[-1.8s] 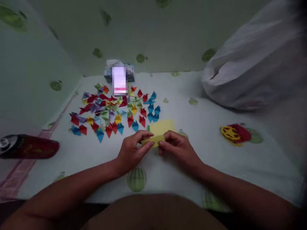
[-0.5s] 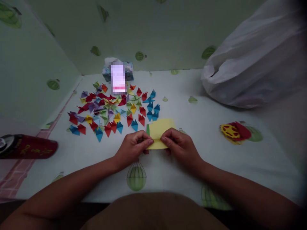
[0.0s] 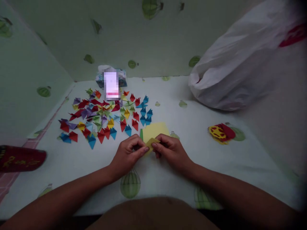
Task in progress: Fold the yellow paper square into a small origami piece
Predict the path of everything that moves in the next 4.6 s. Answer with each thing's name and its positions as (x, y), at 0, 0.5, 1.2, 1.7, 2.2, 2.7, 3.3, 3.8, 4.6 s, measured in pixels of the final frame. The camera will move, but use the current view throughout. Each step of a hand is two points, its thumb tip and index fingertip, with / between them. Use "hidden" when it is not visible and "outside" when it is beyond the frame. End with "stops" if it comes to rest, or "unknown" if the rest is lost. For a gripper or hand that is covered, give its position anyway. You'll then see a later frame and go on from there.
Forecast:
yellow origami paper: (152, 144) (145, 146) (149, 148) (146, 147) (147, 151) stops
left hand: (148, 147)/(144, 153) (151, 149)/(145, 151) (148, 145)/(145, 152) (146, 141)/(144, 148) (150, 147)/(144, 150) (147, 146)/(145, 143) (147, 146)/(145, 146) (144, 147)/(145, 148) (148, 148)/(146, 143)
right hand: (151, 144)/(157, 150) (148, 151)/(157, 159) (151, 144)/(157, 150) (150, 145)/(157, 151) (150, 145)/(154, 146) (154, 147)/(154, 146) (154, 148)/(154, 149) (154, 148)/(155, 148) (148, 146)/(153, 154)

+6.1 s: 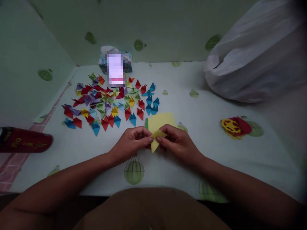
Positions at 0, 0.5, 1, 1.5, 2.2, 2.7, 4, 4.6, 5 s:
yellow origami paper: (156, 140) (155, 142) (156, 143) (155, 143) (152, 144) (152, 144) (154, 145) (152, 134) (153, 138)
left hand: (158, 140)/(153, 140) (154, 138)/(152, 140) (154, 139)/(152, 140) (155, 140)/(152, 142) (155, 138)/(152, 141) (155, 135)/(152, 140) (151, 141)/(151, 145) (150, 130)/(147, 132) (153, 135)/(149, 135)
right hand: (156, 138)/(158, 141) (161, 141)/(157, 141) (160, 139)/(160, 139) (157, 139)/(160, 144) (159, 140)/(156, 144) (159, 140)/(154, 142) (155, 138)/(155, 134) (157, 136)/(163, 139) (155, 138)/(161, 141)

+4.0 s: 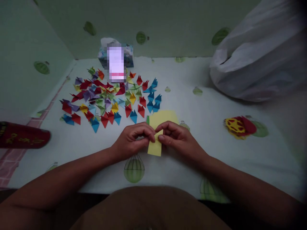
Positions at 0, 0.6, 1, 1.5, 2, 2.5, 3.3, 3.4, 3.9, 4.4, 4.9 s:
yellow origami paper: (156, 144) (153, 132) (155, 137) (157, 139) (159, 142) (155, 136) (155, 134) (154, 130) (154, 130) (157, 131) (157, 131)
left hand: (153, 139)/(153, 144) (152, 128)/(148, 130) (154, 134)/(151, 133) (152, 136)/(152, 137) (153, 139)/(159, 140) (154, 131)/(151, 136) (158, 135)/(149, 137) (156, 135)/(148, 137) (156, 135)/(151, 139) (156, 137)/(151, 139) (156, 136)/(145, 137)
right hand: (157, 136)/(157, 133) (159, 135)/(166, 137) (157, 136)/(163, 139) (157, 136)/(162, 138) (158, 135)/(163, 141) (159, 136)/(161, 140) (163, 136)/(157, 138) (162, 134)/(160, 134) (158, 136)/(162, 140) (158, 138)/(162, 143) (157, 137)/(159, 142)

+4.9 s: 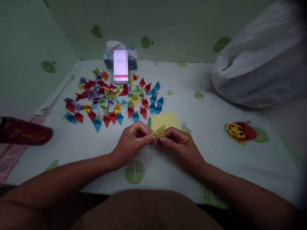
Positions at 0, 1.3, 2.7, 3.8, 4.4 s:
left hand: (158, 137)/(148, 138) (157, 138)/(152, 141) (153, 130)/(153, 136) (154, 132)/(154, 138) (155, 133)/(154, 137)

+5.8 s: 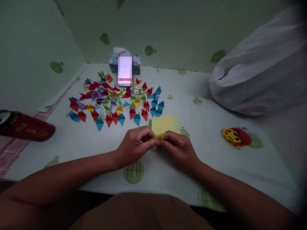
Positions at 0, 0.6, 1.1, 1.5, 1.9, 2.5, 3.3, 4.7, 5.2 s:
yellow origami paper: (160, 136) (159, 137) (160, 139) (159, 141) (160, 142) (161, 141) (158, 141) (159, 137) (159, 137)
left hand: (161, 141)/(154, 144) (159, 135)/(158, 142) (160, 138)/(158, 142) (160, 138)/(158, 144) (161, 142)/(158, 145) (162, 144)/(158, 142) (159, 142)/(157, 140) (160, 142)/(157, 137) (160, 140)/(158, 139)
right hand: (158, 140)/(159, 148) (160, 140)/(158, 145) (161, 142)/(161, 148) (161, 142)/(160, 149) (162, 144)/(160, 150) (162, 143)/(161, 149) (162, 139)/(162, 147) (161, 135)/(163, 144) (162, 135)/(163, 143)

